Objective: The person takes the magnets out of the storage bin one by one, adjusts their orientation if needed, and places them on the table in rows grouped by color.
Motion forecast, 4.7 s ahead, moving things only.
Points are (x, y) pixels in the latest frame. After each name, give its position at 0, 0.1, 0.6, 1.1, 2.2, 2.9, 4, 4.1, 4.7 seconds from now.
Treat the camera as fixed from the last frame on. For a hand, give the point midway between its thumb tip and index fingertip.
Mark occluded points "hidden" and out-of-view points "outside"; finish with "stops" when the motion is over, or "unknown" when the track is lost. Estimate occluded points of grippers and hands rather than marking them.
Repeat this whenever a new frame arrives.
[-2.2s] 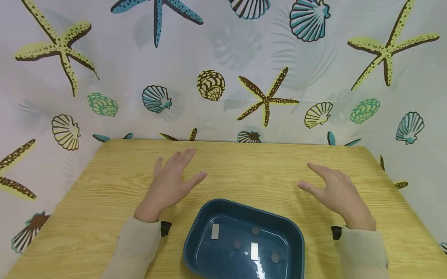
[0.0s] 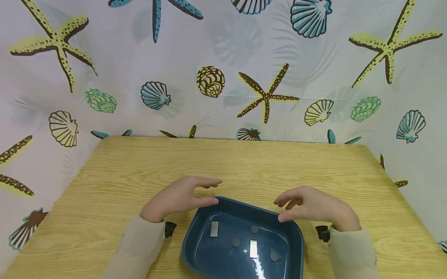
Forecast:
dark blue plastic storage bin: (243, 242) (243, 242) (243, 242) (243, 242) (240, 234) (232, 227) (220, 219) (219, 218) (213, 212)
rectangular silver magnet: (254, 249) (254, 249) (254, 249) (254, 249) (250, 237) (243, 230) (231, 223) (230, 221) (225, 215)
rectangular silver magnet: (214, 229) (214, 229) (214, 229) (214, 229) (210, 223) (203, 218) (193, 211) (192, 211) (187, 208)
left hand: (209, 186) (209, 187) (208, 192) (206, 194) (200, 189) (193, 184) (183, 179) (183, 178) (177, 176)
right hand: (259, 203) (259, 205) (259, 211) (263, 213) (259, 199) (258, 197) (250, 194) (248, 193) (242, 184)

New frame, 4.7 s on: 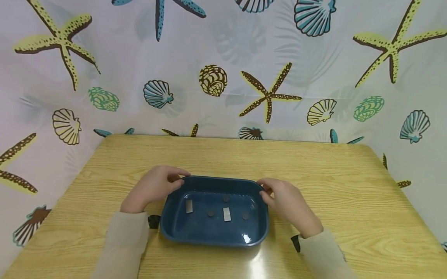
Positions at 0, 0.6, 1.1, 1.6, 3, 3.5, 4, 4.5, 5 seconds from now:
rectangular silver magnet: (227, 214) (226, 210) (225, 210) (224, 209) stops
left hand: (179, 175) (177, 173) (174, 178) (173, 178) stops
right hand: (244, 183) (242, 184) (242, 188) (241, 185) (212, 191) (208, 195) (207, 200) stops

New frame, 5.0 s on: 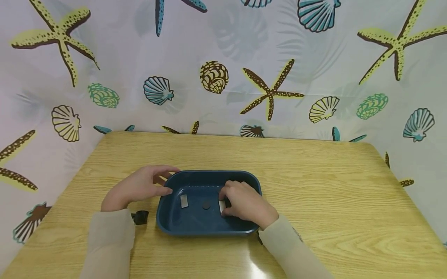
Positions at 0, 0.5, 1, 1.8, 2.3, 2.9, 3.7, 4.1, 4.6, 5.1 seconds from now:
rectangular silver magnet: (222, 206) (217, 205) (218, 194) (236, 175) (242, 168) (249, 166) (267, 170) (275, 173) (280, 180) (281, 188)
right hand: (209, 201) (207, 201) (207, 192) (221, 170) (227, 165) (233, 164) (249, 168) (256, 169) (261, 175) (262, 183)

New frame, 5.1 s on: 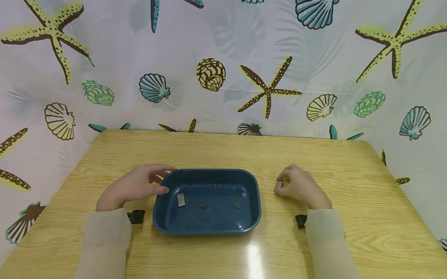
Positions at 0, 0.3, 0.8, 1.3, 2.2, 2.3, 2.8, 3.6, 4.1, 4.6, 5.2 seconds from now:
right hand: (259, 182) (259, 181) (261, 179) (262, 184) (261, 182) (262, 182) (262, 183) (262, 183) (262, 176) (257, 172) (251, 171)

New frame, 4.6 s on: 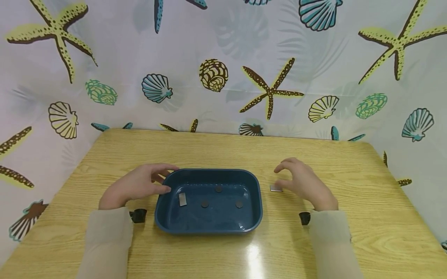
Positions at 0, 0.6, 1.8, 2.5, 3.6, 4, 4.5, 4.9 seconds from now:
right hand: (259, 174) (253, 172) (221, 175) (201, 164) (179, 175) (178, 180) (176, 186) (175, 191)

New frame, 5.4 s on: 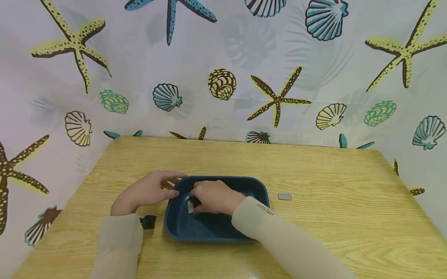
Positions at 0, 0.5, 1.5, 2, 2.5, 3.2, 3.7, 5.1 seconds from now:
rectangular silver magnet: (191, 207) (190, 208) (190, 213) (189, 215) (186, 210) (188, 197) (201, 187) (277, 172)
right hand: (184, 199) (183, 204) (183, 206) (183, 207) (181, 206) (183, 196) (194, 187) (261, 171)

